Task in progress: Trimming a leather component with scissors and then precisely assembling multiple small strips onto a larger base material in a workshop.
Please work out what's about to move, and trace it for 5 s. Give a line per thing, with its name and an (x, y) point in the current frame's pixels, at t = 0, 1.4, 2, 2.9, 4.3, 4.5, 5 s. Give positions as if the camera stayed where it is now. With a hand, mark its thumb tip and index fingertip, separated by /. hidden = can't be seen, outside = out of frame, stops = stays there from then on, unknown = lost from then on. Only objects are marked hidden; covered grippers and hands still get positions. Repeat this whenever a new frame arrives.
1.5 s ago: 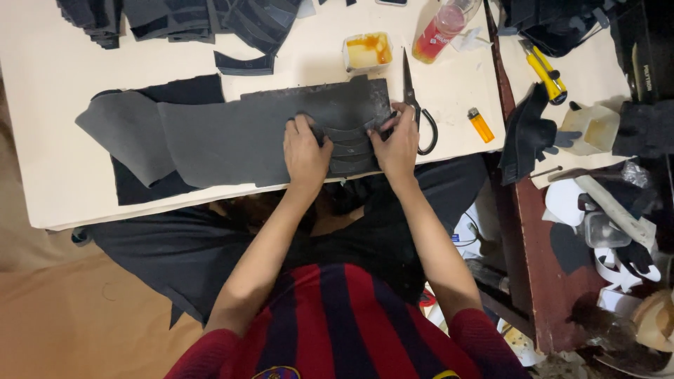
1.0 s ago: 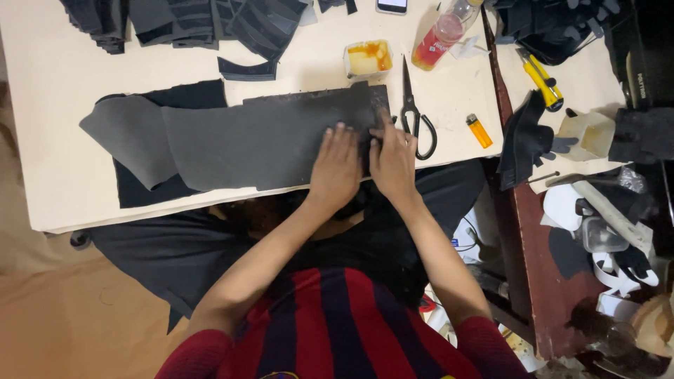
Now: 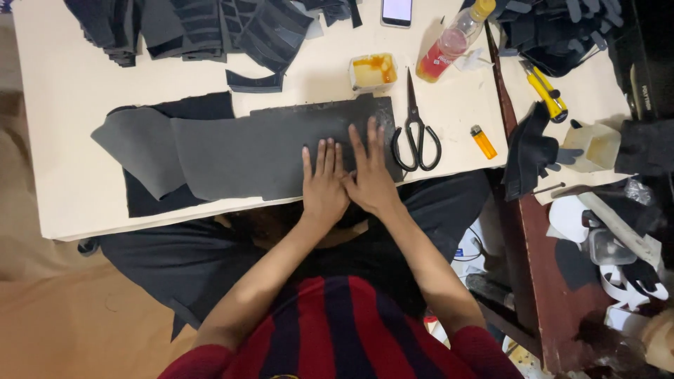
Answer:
curved dark leather strip: hidden (302, 149) (300, 151) (299, 151) (316, 138) (320, 136) (336, 127)
left hand: (349, 173)/(339, 145) (302, 142)/(297, 148) (299, 158)/(298, 147) (293, 148)/(293, 139) (307, 149)/(315, 146) (310, 147)/(320, 145) (306, 122)/(309, 123)
right hand: (342, 172)/(351, 128) (363, 94)/(365, 87) (316, 142)/(304, 132) (312, 178)/(302, 178) (331, 137)/(346, 124) (336, 134)/(350, 115) (366, 116)/(379, 94)

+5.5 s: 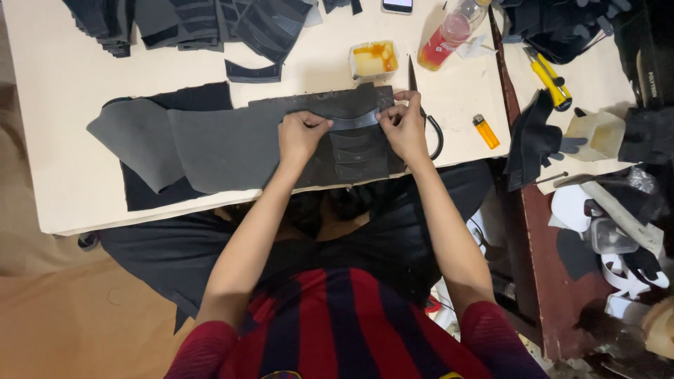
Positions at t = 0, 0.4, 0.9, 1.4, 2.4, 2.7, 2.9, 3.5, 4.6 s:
curved dark leather strip: hidden hidden hidden hidden hidden hidden hidden (261, 74) (296, 142)
left hand: (330, 123)/(326, 121) (328, 123)/(325, 121) (329, 126)/(325, 126) (313, 126)/(307, 111) (349, 153)/(340, 120) (345, 143)/(336, 108) (294, 98)/(287, 78) (257, 79)/(256, 66) (299, 139)/(290, 152)
right hand: (381, 117)/(397, 99) (380, 118)/(398, 99) (379, 119)/(395, 99) (377, 119)/(382, 94) (341, 156)/(356, 113) (343, 143)/(354, 98) (363, 102)/(377, 58) (343, 63)/(357, 67) (365, 85)/(378, 87)

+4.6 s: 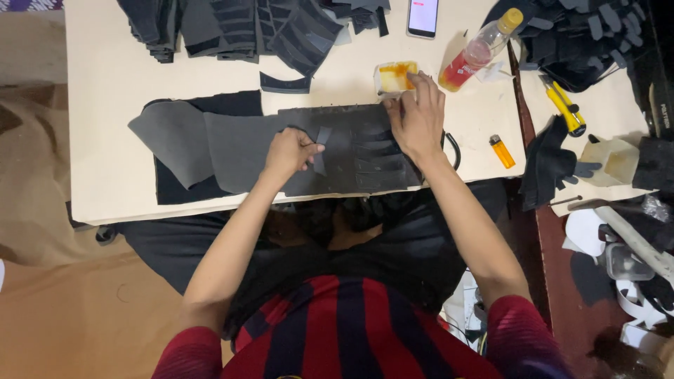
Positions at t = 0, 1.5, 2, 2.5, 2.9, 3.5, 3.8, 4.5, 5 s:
curved dark leather strip: (320, 149) (319, 152) (319, 151) (320, 150) (320, 150) (320, 151) (321, 148) (359, 132) (367, 119)
left hand: (323, 147)/(314, 159) (319, 146)/(304, 149) (306, 176)/(303, 165) (309, 176)/(307, 166) (309, 176)/(309, 167) (310, 173)/(307, 171) (310, 172)/(308, 171) (331, 132)/(332, 130) (346, 118)/(347, 117)
right hand: (391, 99)/(403, 102) (342, 137)/(324, 131) (341, 155)/(323, 150) (334, 173)/(322, 171) (336, 164)/(324, 153) (340, 145)/(331, 131) (347, 133)/(346, 131) (396, 125)/(400, 111) (388, 118)/(395, 110)

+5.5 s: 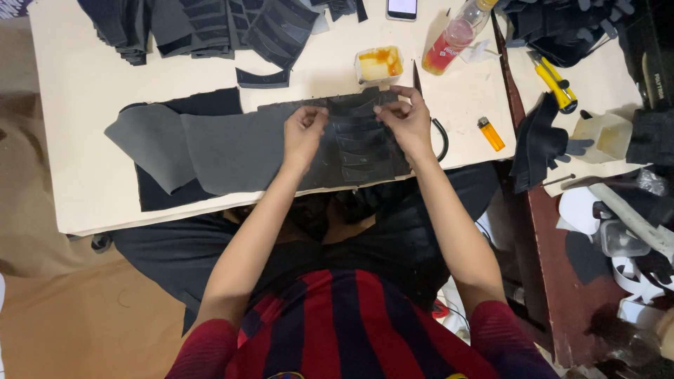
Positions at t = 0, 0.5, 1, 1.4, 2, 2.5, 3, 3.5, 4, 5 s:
curved dark leather strip: hidden hidden hidden hidden hidden hidden hidden hidden (270, 80) (304, 147)
left hand: (325, 111)/(325, 112) (327, 119)/(327, 121) (326, 118)/(328, 121) (329, 119)/(327, 120) (351, 129)/(359, 109) (360, 141)/(362, 118) (352, 138)/(344, 110) (337, 122)/(326, 96) (267, 92)/(263, 67) (300, 143)/(302, 149)
right hand: (376, 109)/(391, 89) (380, 108)/(397, 85) (380, 108)/(397, 87) (379, 111)/(398, 87) (368, 111)/(367, 90) (361, 130)/(373, 91) (351, 132)/(365, 92) (354, 124)/(360, 83) (355, 81)/(367, 67) (371, 87)/(379, 68)

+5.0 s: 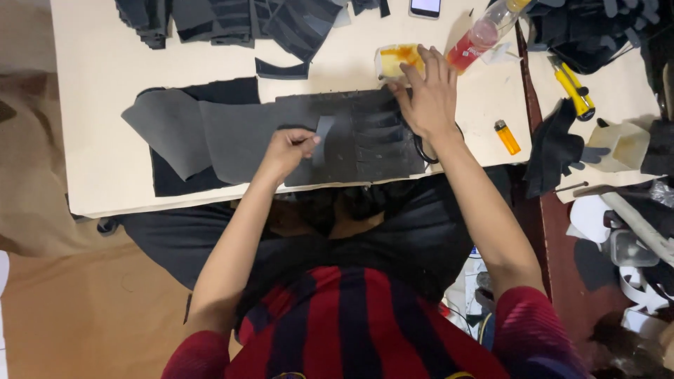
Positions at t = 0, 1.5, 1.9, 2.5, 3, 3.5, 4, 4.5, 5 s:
curved dark leather strip: (321, 140) (327, 141) (326, 139) (331, 143) (318, 124) (317, 132) (314, 132) (327, 140) (336, 173)
left hand: (318, 137)/(319, 143) (312, 147)/(311, 142) (323, 165)/(319, 155) (322, 166)/(321, 166) (313, 151)/(313, 149) (305, 151)/(308, 151) (296, 151)/(299, 151) (303, 152)/(306, 151) (307, 170)/(307, 171)
right hand: (394, 83)/(402, 64) (346, 147)/(328, 148) (346, 158)/(333, 160) (347, 172)/(342, 173) (376, 149)/(388, 124) (375, 158)/(406, 128) (396, 152)/(429, 116) (374, 148)/(386, 129) (366, 167)/(385, 145)

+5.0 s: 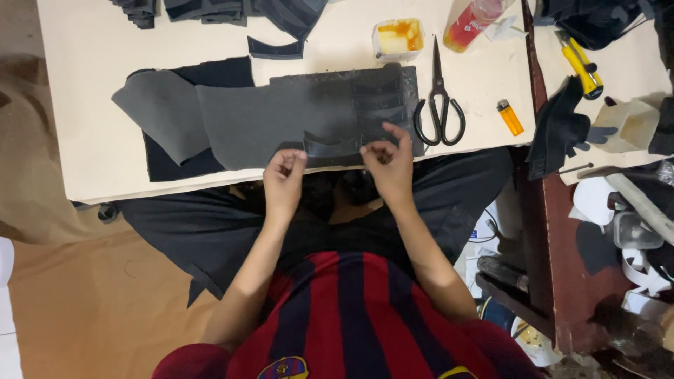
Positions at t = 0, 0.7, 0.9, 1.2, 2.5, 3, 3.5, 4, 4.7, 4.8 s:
curved dark leather strip: hidden hidden hidden hidden hidden hidden hidden (291, 51) (316, 104) (314, 114)
left hand: (304, 154)/(303, 156) (305, 167)/(303, 173) (306, 166)/(304, 172) (308, 167)/(302, 169) (333, 181)/(331, 159) (330, 180)/(316, 154) (270, 88)/(272, 80) (292, 57)/(292, 41) (300, 108)/(302, 100) (304, 121)/(308, 109)
right hand: (363, 150)/(383, 128) (359, 162)/(379, 150) (360, 162)/(378, 152) (358, 163)/(374, 148) (334, 207)/(336, 156) (333, 210)/(334, 154) (376, 80)/(388, 56) (368, 38)/(376, 49) (385, 54)/(390, 51) (383, 54)/(391, 55)

